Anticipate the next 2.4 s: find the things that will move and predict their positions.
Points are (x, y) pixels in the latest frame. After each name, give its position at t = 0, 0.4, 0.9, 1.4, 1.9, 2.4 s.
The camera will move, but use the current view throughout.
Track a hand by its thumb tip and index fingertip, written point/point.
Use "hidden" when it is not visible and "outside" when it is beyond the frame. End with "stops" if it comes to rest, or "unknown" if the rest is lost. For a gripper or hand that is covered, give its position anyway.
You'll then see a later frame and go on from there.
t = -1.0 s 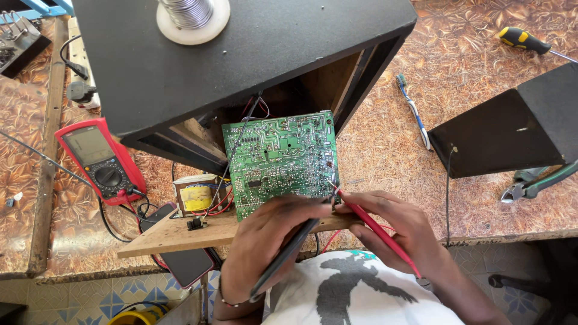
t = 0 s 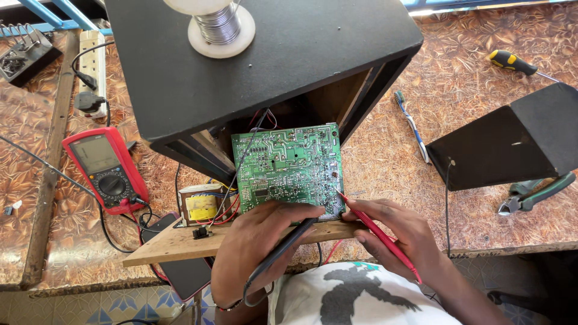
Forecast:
red multimeter probe: (380, 235) (385, 236) (386, 239) (384, 241) (400, 247) (382, 270)
black multimeter probe: (284, 246) (291, 241) (290, 249) (299, 249) (301, 244) (293, 236)
left hand: (306, 230)/(318, 211) (312, 229)/(322, 207) (300, 236)/(330, 225) (319, 239)/(332, 226) (323, 239)/(330, 221) (324, 235)/(326, 214)
right hand: (358, 234)/(350, 206) (364, 239)/(356, 208) (359, 228)/(351, 203) (360, 226)/(348, 203) (370, 243)/(369, 211) (348, 265)/(351, 244)

